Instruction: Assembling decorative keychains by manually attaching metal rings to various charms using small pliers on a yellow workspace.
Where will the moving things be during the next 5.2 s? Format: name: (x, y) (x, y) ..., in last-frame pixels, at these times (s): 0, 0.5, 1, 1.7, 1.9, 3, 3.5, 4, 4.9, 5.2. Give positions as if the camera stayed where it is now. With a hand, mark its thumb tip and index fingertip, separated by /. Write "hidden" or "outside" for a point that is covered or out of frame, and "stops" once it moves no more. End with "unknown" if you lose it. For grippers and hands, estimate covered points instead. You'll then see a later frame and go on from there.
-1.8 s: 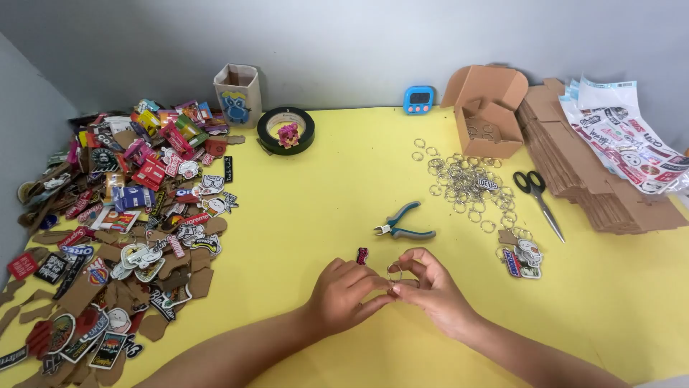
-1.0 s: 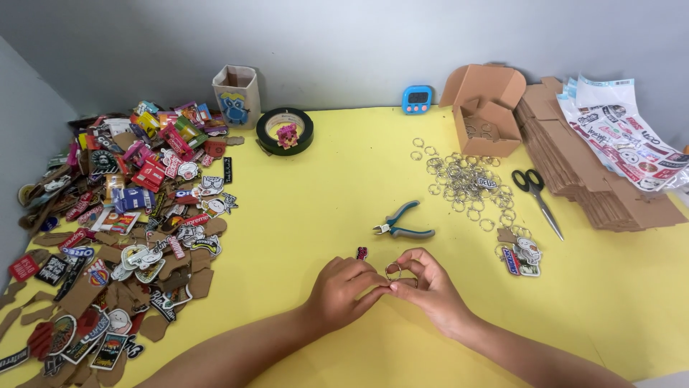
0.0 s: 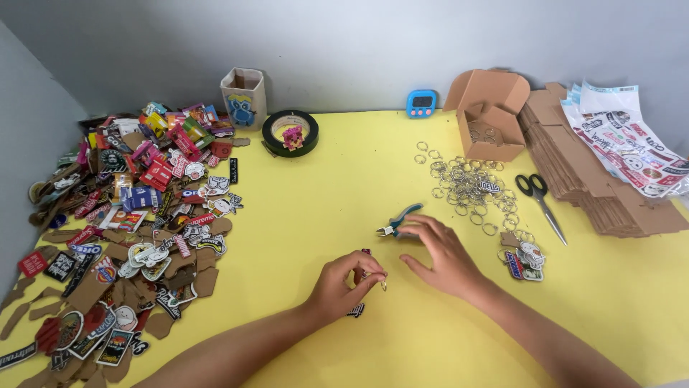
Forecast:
blue-handled pliers: (398, 225) (406, 232) (419, 251) (398, 278) (398, 278) (397, 280) (396, 279) (398, 280) (408, 252) (416, 237)
metal key ring with chain: (382, 283) (378, 273) (372, 265) (376, 271) (376, 270) (373, 274) (373, 274) (374, 279) (368, 271) (372, 272)
left hand: (383, 276)/(379, 275) (374, 267)/(368, 266) (370, 259)/(359, 258) (371, 266)/(366, 269) (370, 265)/(370, 270) (369, 271)/(371, 286) (369, 270)/(371, 285) (366, 280)/(360, 290) (363, 268)/(354, 283) (367, 268)/(373, 280)
right hand: (403, 258)/(401, 229) (409, 245)/(414, 220) (413, 273)/(416, 257) (395, 294)/(405, 287) (397, 295)/(407, 286) (401, 290)/(402, 284) (400, 292)/(404, 285) (405, 291)/(405, 281) (412, 264)/(408, 239) (412, 249)/(411, 220)

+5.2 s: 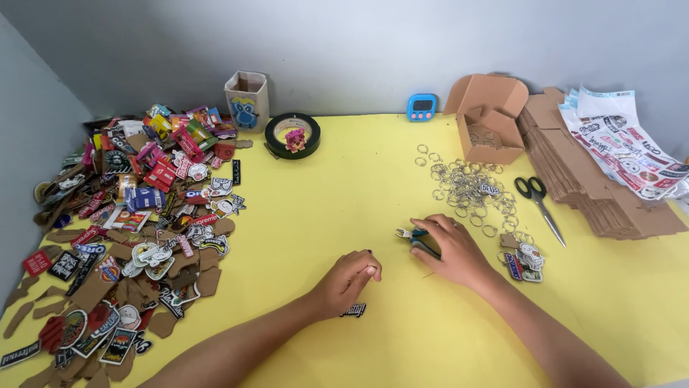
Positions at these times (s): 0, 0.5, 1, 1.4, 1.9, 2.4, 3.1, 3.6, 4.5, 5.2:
metal key ring with chain: (375, 272) (386, 276) (387, 278) (390, 278) (394, 288) (389, 282) (388, 276) (395, 269) stops
red and white charm: (368, 253) (368, 253) (368, 253) (368, 253) (368, 253) (368, 253) (368, 253) (363, 259) (385, 269) (386, 267)
left hand: (370, 267)/(376, 280) (380, 273)/(388, 284) (383, 275)/(378, 270) (387, 279)/(387, 265) (389, 284)/(385, 269) (386, 280)/(383, 278) (386, 274)/(380, 272) (364, 259)/(373, 235) (380, 273)/(374, 277) (381, 275)/(376, 278)
right hand: (414, 250)/(413, 221) (387, 281)/(388, 273) (394, 274)/(398, 274) (393, 271)/(390, 271) (389, 282)/(394, 270) (389, 287)/(391, 280) (394, 274)/(393, 275) (397, 269)/(401, 270) (390, 268)/(394, 271) (391, 268)/(394, 270)

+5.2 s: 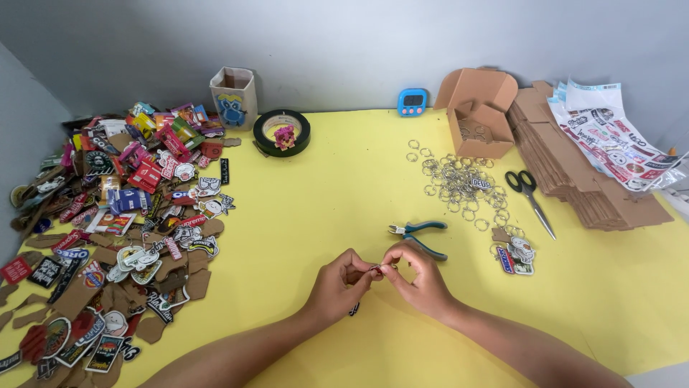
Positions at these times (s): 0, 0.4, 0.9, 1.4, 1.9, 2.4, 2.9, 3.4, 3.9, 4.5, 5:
metal key ring with chain: (383, 268) (390, 270) (389, 271) (389, 274) (389, 275) (384, 270) (380, 273) (380, 275) (380, 283) (381, 283) (383, 288)
red and white charm: (375, 269) (376, 270) (376, 270) (373, 273) (375, 272) (379, 270) (376, 271) (376, 272) (382, 279) (385, 281) (392, 288)

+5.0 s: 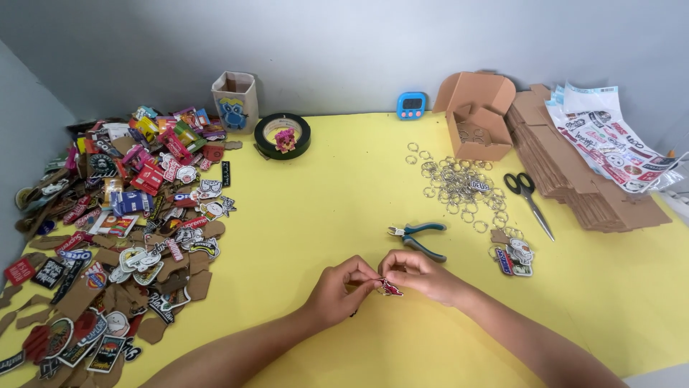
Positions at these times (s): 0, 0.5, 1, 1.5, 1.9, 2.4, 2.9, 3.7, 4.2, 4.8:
blue-handled pliers: (412, 235) (412, 235) (412, 235) (412, 235) (412, 235) (412, 235) (412, 235) (426, 238) (398, 279) (397, 281)
metal key ring with chain: (383, 289) (381, 286) (382, 286) (383, 296) (380, 286) (378, 286) (370, 284) (372, 288) (369, 292) (369, 294)
red and white charm: (392, 289) (384, 282) (385, 284) (393, 292) (390, 283) (385, 289) (379, 285) (381, 293) (381, 298) (380, 301)
right hand: (385, 274)/(387, 281) (384, 280)/(385, 279) (385, 277)/(385, 279) (398, 257)/(401, 259) (388, 274)/(381, 270) (384, 277)/(388, 281) (403, 260)/(408, 226) (416, 247)/(410, 232) (394, 276)/(397, 266) (393, 276)/(398, 269)

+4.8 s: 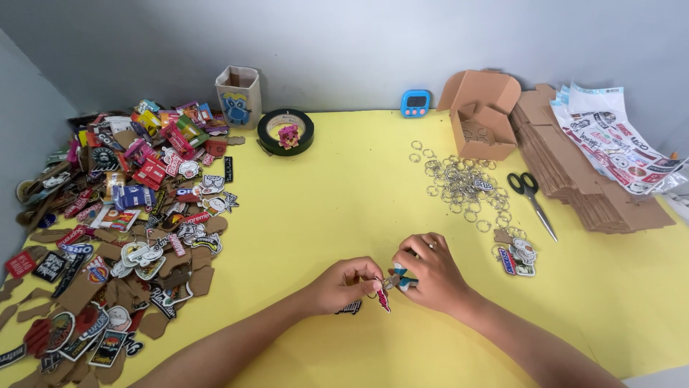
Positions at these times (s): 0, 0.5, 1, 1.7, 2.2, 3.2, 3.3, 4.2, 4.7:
blue-handled pliers: (401, 279) (402, 280) (402, 279) (404, 277) (402, 279) (401, 281) (401, 280) (393, 268) (397, 265)
metal key ring with chain: (372, 292) (372, 292) (372, 291) (375, 287) (375, 287) (374, 288) (375, 287) (360, 265) (369, 269)
red and white charm: (383, 300) (381, 300) (380, 298) (387, 292) (385, 294) (383, 294) (385, 294) (374, 261) (378, 263)
left hand: (379, 288)/(381, 286) (379, 287)/(381, 288) (378, 287)/(383, 287) (377, 283)/(379, 283) (379, 284)/(380, 283) (377, 281)/(378, 286) (377, 281)/(378, 286) (365, 256)/(366, 250) (368, 260)/(371, 258)
right hand: (396, 275)/(401, 267) (400, 272)/(402, 268) (401, 269)/(402, 269) (397, 272)/(404, 269) (395, 274)/(403, 272) (394, 267)/(404, 273) (390, 268)/(405, 272) (383, 274)/(395, 267) (377, 270)/(382, 277)

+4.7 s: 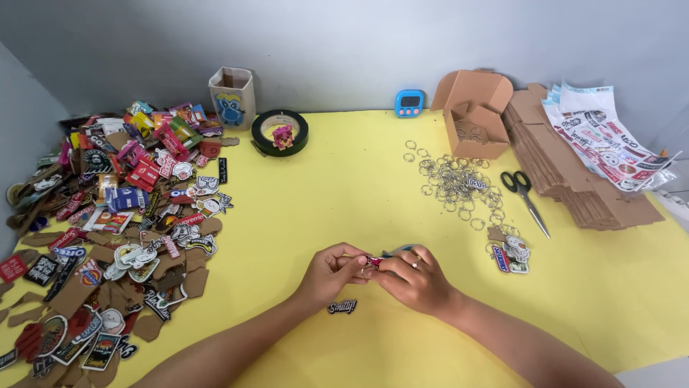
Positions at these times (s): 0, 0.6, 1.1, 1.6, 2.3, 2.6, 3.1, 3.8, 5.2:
metal key ring with chain: (365, 268) (385, 257) (497, 233) stops
red and white charm: (374, 262) (386, 272) (507, 248) (513, 243) stops
left hand: (364, 260)/(367, 257) (374, 273)/(375, 270) (369, 270)/(376, 270) (346, 263)/(352, 258) (316, 238)/(319, 228) (214, 199)/(217, 199) (148, 208)/(153, 202) (150, 237)/(146, 212) (144, 228)/(179, 207)
right hand: (373, 269)/(378, 277) (391, 253)/(392, 250) (501, 226)/(501, 226) (449, 233)/(451, 233) (386, 320)/(379, 320) (386, 314)/(382, 317) (383, 311)/(379, 314) stops

